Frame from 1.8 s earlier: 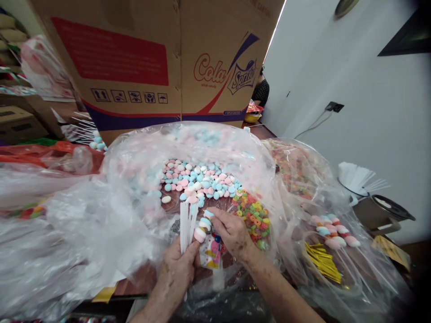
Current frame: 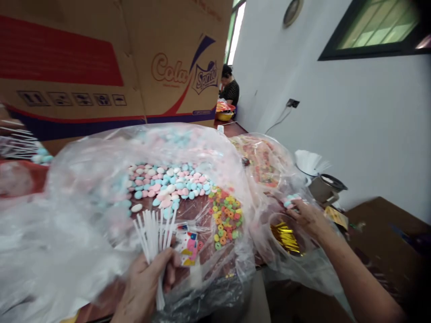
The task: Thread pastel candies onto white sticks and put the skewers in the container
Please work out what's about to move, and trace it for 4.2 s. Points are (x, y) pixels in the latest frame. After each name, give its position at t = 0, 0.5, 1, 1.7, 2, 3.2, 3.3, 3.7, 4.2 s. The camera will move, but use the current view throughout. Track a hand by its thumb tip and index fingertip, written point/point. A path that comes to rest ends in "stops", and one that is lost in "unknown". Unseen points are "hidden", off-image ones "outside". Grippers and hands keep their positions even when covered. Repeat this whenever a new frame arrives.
bunch of white sticks: (156, 240) (155, 240) (154, 238) (152, 237) (151, 237) (153, 236) (153, 236) (155, 236) (162, 234)
pastel candy skewer: (292, 204) (284, 213) stops
pastel candy skewer: hidden (179, 224) (179, 225) (172, 226) (170, 229) (173, 226) (173, 226) (175, 227) (180, 231)
left hand: (179, 246)/(178, 265) (176, 246)/(177, 263) (171, 241)/(172, 256) (166, 240)/(168, 259) (168, 241)/(168, 261) (169, 241)/(169, 262) (169, 241)/(169, 262) (170, 243)/(169, 260) (178, 243)/(173, 260)
right hand: (289, 207)/(289, 208) (214, 218)/(212, 222) (176, 232)/(182, 240) (183, 211)/(183, 214) (196, 210)/(188, 210) (205, 207)/(202, 210) (206, 206)/(202, 209) (204, 208)/(202, 212) (198, 205)/(195, 205)

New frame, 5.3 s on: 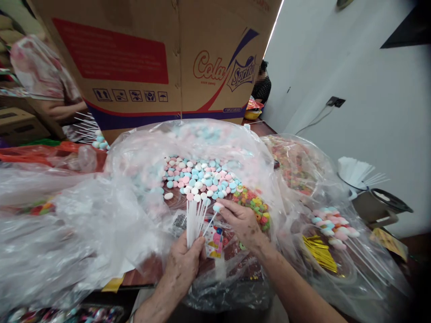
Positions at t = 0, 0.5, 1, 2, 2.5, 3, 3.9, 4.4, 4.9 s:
bunch of white sticks: (194, 224) (191, 224) (192, 225) (198, 225) (198, 225) (190, 224) (181, 225) (189, 224) (190, 224)
pastel candy skewer: (210, 223) (205, 225) (208, 221) (213, 223) (212, 222) (205, 222) (199, 218) (205, 219) (206, 220)
pink and blue candy: (218, 207) (206, 223) (208, 219) (214, 221) (213, 221) (205, 223) (198, 219) (205, 221) (206, 221)
orange gummy ring: hidden hidden hidden (223, 206) (220, 211) (209, 216) (201, 212) (208, 214) (209, 213)
right hand: (219, 209)/(213, 201) (211, 225)/(200, 216) (239, 206)/(236, 212) (222, 204)/(223, 202) (222, 213)/(217, 209) (222, 210)/(214, 204) (208, 204)/(202, 202) (217, 197)/(214, 195) (224, 212)/(219, 213)

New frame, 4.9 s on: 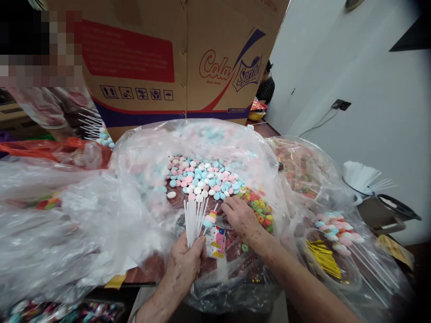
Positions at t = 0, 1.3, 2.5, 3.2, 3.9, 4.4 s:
orange gummy ring: (213, 214) (213, 213) (217, 217) (217, 217) (213, 221) (209, 224)
blue pastel candy: hidden (229, 209) (230, 201) (224, 204) (214, 218) (213, 218)
right hand: (227, 212)/(222, 214) (232, 213)/(227, 209) (231, 199)/(232, 198) (225, 205)/(223, 197) (218, 222)/(207, 212) (239, 204)/(234, 208)

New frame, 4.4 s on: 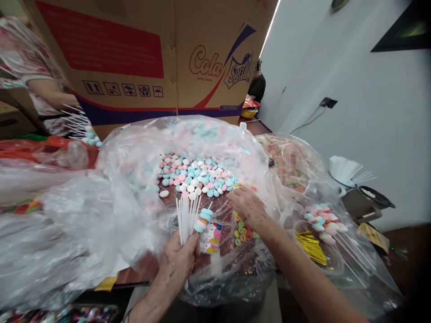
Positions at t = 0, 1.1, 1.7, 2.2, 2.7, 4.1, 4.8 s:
reddish gummy ring: hidden hidden (222, 200) (213, 209) (209, 207) (211, 207) (214, 208)
right hand: (232, 200)/(227, 204) (231, 207)/(229, 212) (221, 205)/(221, 202) (219, 215)/(210, 211) (221, 194)/(213, 192) (221, 205)/(212, 200) (218, 201)/(215, 194)

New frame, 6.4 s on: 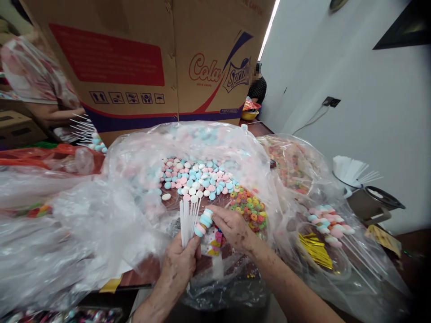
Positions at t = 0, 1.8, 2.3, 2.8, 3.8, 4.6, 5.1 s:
bunch of white sticks: (188, 223) hidden (187, 227) (188, 226) (172, 219) (170, 216) (171, 216)
pastel candy skewer: (204, 223) (339, 221) (320, 219) (323, 218) (316, 226) stops
right hand: (211, 216)/(202, 209) (341, 223)/(329, 212) (323, 221)/(314, 213) (320, 222)/(313, 217) (195, 287)/(204, 232) (195, 258)/(204, 213) (194, 242)/(200, 210)

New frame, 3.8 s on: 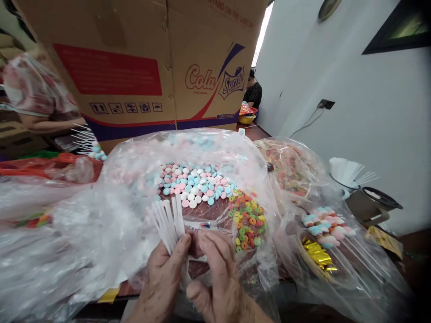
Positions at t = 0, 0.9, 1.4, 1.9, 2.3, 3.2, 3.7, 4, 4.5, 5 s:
bunch of white sticks: (170, 226) (167, 222) (168, 222) (178, 229) (173, 229) stops
single white stick: hidden hidden hidden (200, 220) (192, 221) (192, 225) stops
left hand: (192, 236)/(190, 236) (193, 226)/(196, 229) (196, 225)/(196, 224) (195, 234)/(202, 259) (190, 236)/(189, 255) (188, 236)/(189, 260) (189, 236)/(188, 257) (190, 237)/(189, 260) (189, 238)/(189, 251) (189, 239)/(189, 250)
right hand: (191, 294)/(200, 238) (191, 264)/(200, 219) (191, 248)/(197, 215) (197, 221)/(198, 234) (215, 196)/(206, 190) (219, 211)/(219, 216) (214, 206)/(212, 208) (217, 207)/(213, 210) (216, 206)/(212, 209) (215, 210)/(210, 213)

